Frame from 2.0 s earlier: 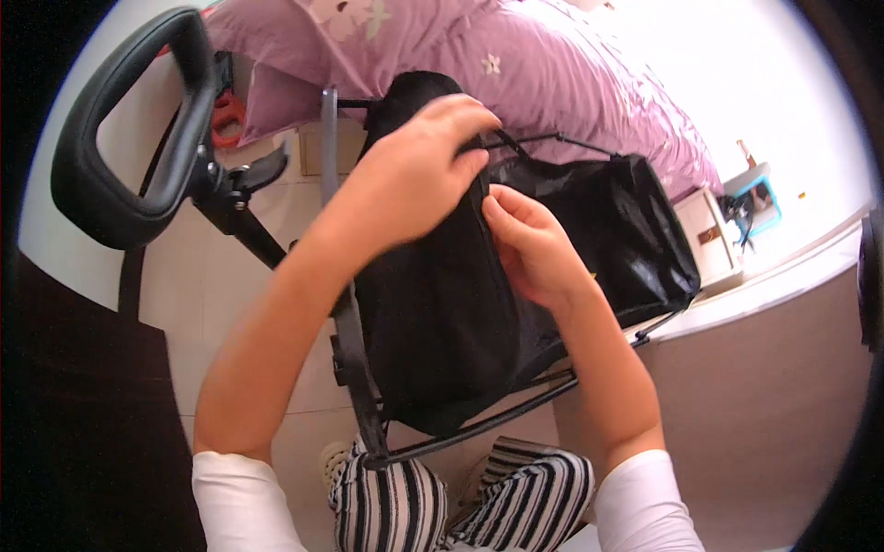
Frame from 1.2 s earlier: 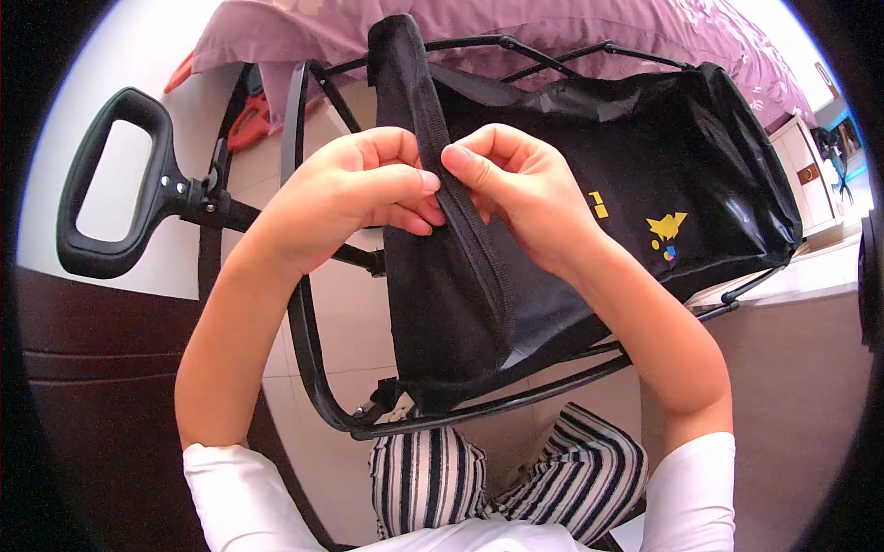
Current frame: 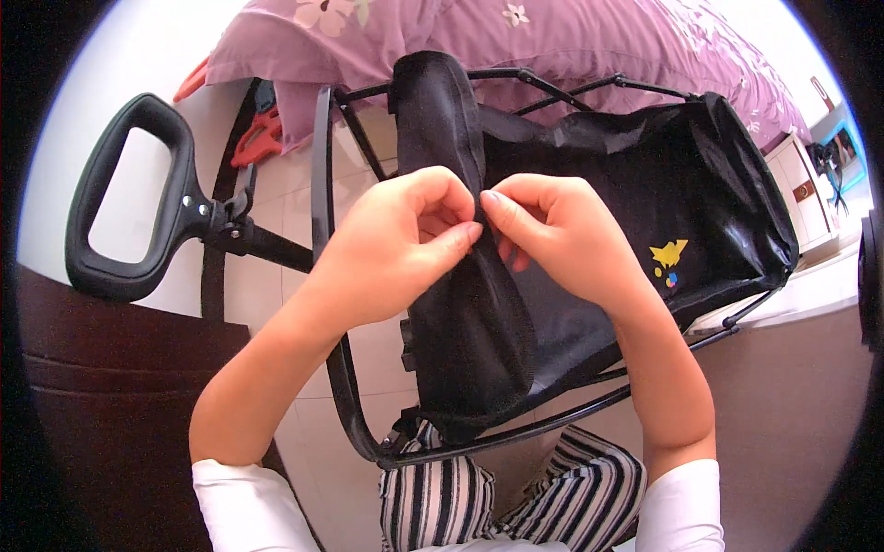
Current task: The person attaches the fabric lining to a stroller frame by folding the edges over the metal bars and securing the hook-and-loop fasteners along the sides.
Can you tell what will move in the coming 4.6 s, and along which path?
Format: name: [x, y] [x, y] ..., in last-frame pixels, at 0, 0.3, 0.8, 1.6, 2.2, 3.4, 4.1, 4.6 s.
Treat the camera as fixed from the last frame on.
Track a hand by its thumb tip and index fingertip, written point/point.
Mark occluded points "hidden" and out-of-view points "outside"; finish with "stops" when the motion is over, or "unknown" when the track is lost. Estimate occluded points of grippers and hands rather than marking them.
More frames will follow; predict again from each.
left hand: [476, 234]/[465, 228] [479, 237]/[467, 230] [471, 215]/[461, 211] [469, 197]/[472, 203] [467, 198]/[467, 203] [473, 209]/[458, 200] [468, 196]/[458, 193] [438, 164]/[441, 138]
right hand: [487, 201]/[491, 228] [491, 205]/[497, 210] [496, 184]/[491, 189] [490, 186]/[489, 194] [484, 187]/[482, 190] [487, 230]/[497, 237] [493, 217]/[490, 230] [552, 211]/[543, 212]

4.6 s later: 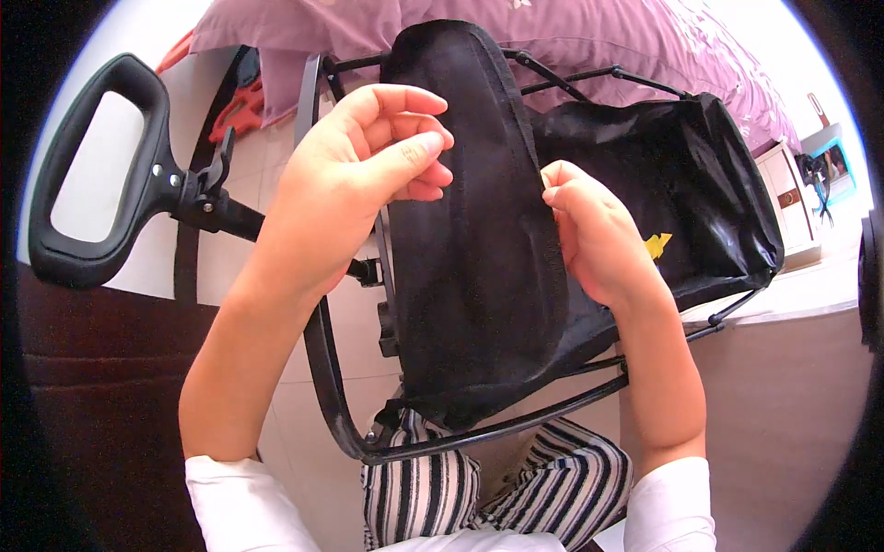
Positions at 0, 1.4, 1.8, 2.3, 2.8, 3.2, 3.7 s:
black fabric stroller liner: [555, 228] [617, 240] [575, 227] [555, 234] [562, 233] [565, 223] [553, 214]
left hand: [438, 137]/[440, 111] [460, 167]/[457, 150] [460, 150]/[456, 143] [458, 137]/[450, 134] [463, 150]/[460, 156] [489, 206]/[485, 196] [486, 231]/[475, 216]
right hand: [551, 196]/[541, 197] [515, 151]/[506, 163] [503, 147]/[484, 163] [489, 141]/[464, 147] [493, 156]/[475, 166] [545, 161]/[522, 163] [439, 37]/[444, 35]

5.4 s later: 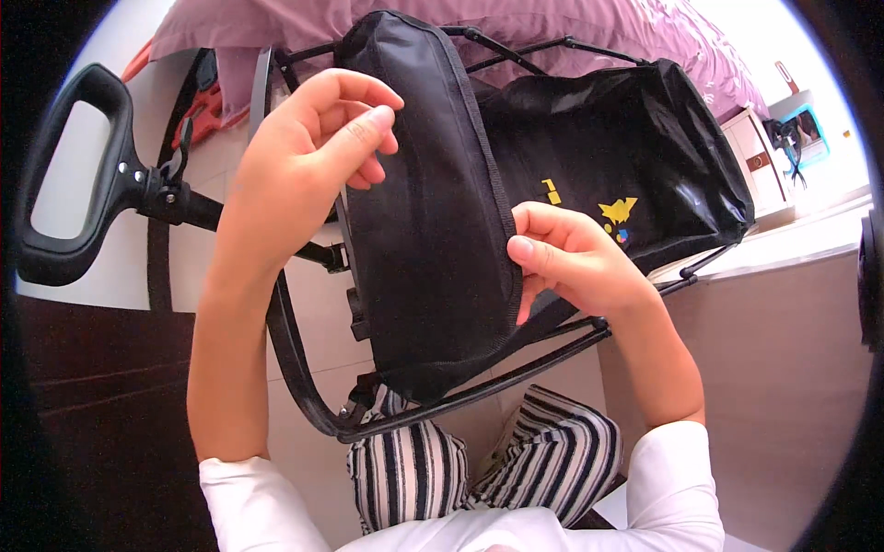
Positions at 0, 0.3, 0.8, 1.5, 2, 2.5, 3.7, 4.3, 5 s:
black fabric stroller liner: [522, 204] [525, 209] [522, 210] [527, 204] [534, 207] [539, 203] [489, 213] [442, 202] [442, 199]
left hand: [387, 112]/[397, 110] [456, 248]/[431, 249] [461, 245]/[422, 248] [444, 231]/[420, 237] [447, 235]/[418, 233] [451, 238]/[430, 226] [311, 71]/[282, 96] [240, 171]/[249, 159] [261, 236]/[295, 219]
right hand: [513, 243]/[496, 255] [497, 236]/[461, 243] [470, 239]/[465, 254] [464, 235]/[482, 233] [464, 236]/[483, 239] [465, 238]/[472, 253] [293, 224]/[314, 200] [284, 61]/[267, 40] [234, 85]/[225, 81]

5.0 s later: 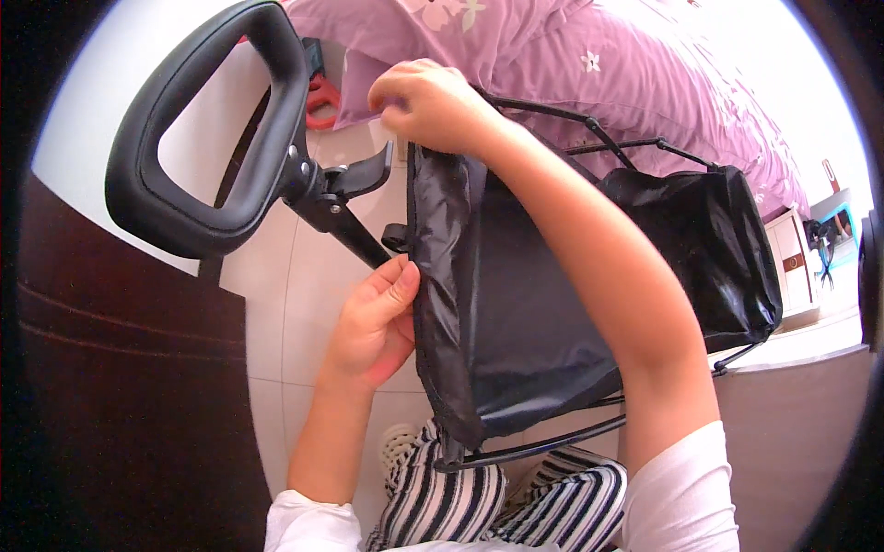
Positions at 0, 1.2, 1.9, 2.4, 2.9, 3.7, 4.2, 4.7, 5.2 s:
black fabric stroller liner: [566, 276] [569, 274] [573, 272] [555, 274] [560, 277] [552, 280] [544, 277] [560, 276] [587, 270]
left hand: [407, 265]/[438, 258] [408, 215]/[419, 231] [415, 224]/[444, 225] [409, 216]/[441, 214] [419, 215]/[430, 221] [435, 214]/[428, 166] [425, 212]/[431, 164] [411, 167]/[440, 181] [414, 106]/[420, 113]
right hand: [392, 108]/[380, 99] [471, 262]/[463, 209] [455, 282]/[455, 217] [482, 241]/[471, 197] [496, 258]/[467, 205] [474, 226]/[468, 182] [447, 239]/[452, 178] [434, 371]/[454, 285] [413, 365]/[429, 287]

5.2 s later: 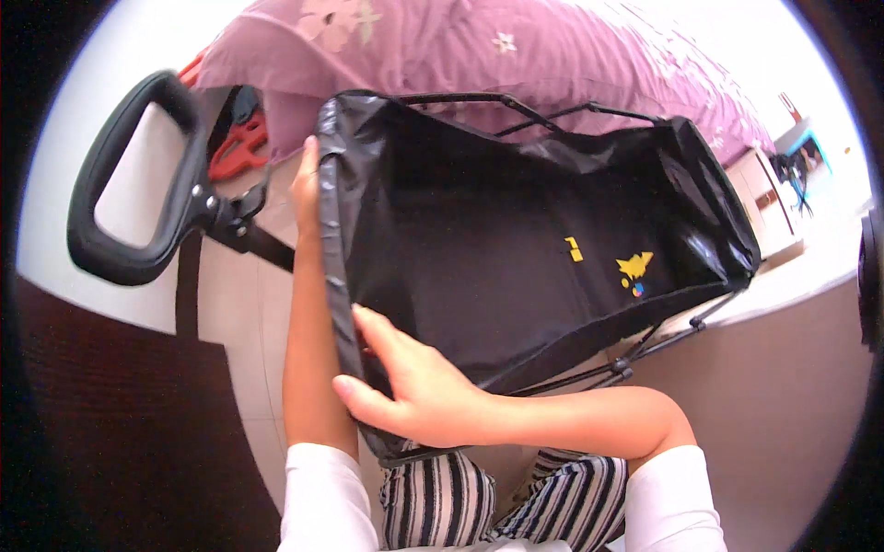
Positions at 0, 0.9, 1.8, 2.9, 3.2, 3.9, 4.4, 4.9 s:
black fabric stroller liner: [518, 255] [583, 252] [567, 232] [557, 247] [535, 266] [544, 218] [556, 205] [551, 211]
left hand: [321, 132]/[332, 136] [364, 271]/[377, 265] [371, 320]/[379, 312] [438, 269]/[447, 250] [392, 211]/[388, 216] [385, 145]/[390, 160] [288, 165]/[297, 178] [291, 162]/[300, 175]
right hand: [341, 385]/[352, 307] [568, 420]/[585, 390] [567, 228]/[566, 256] [593, 180]/[583, 187] [526, 197]/[519, 199] [608, 134]/[596, 145] [641, 124]/[632, 144] [636, 134]/[623, 140]

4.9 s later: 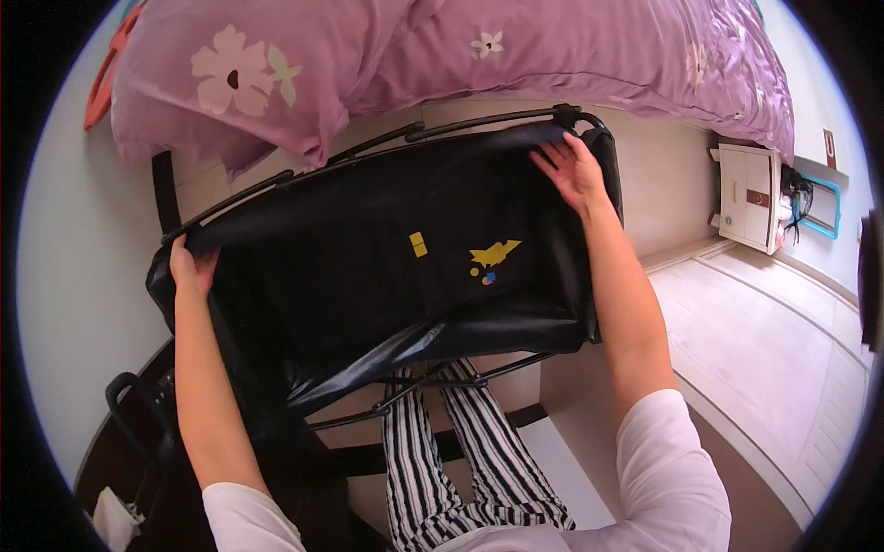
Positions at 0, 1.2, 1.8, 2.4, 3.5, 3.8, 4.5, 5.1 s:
black fabric stroller liner: [394, 269] [392, 279] [392, 286] [392, 284] [374, 289] [375, 287] [379, 285] [399, 284]
left hand: [183, 230]/[196, 226] [408, 355]/[404, 342] [410, 401]/[420, 377] [409, 398]/[420, 378] [424, 398]/[426, 386] [418, 402]/[422, 388] [418, 403]/[421, 390] [410, 399]/[419, 387]
right hand: [566, 133]/[549, 130] [462, 327]/[468, 310] [469, 379]/[452, 360] [405, 305]/[410, 319] [366, 249]/[372, 273] [360, 278]/[359, 284] [391, 257]/[395, 240] [467, 295]/[476, 268]

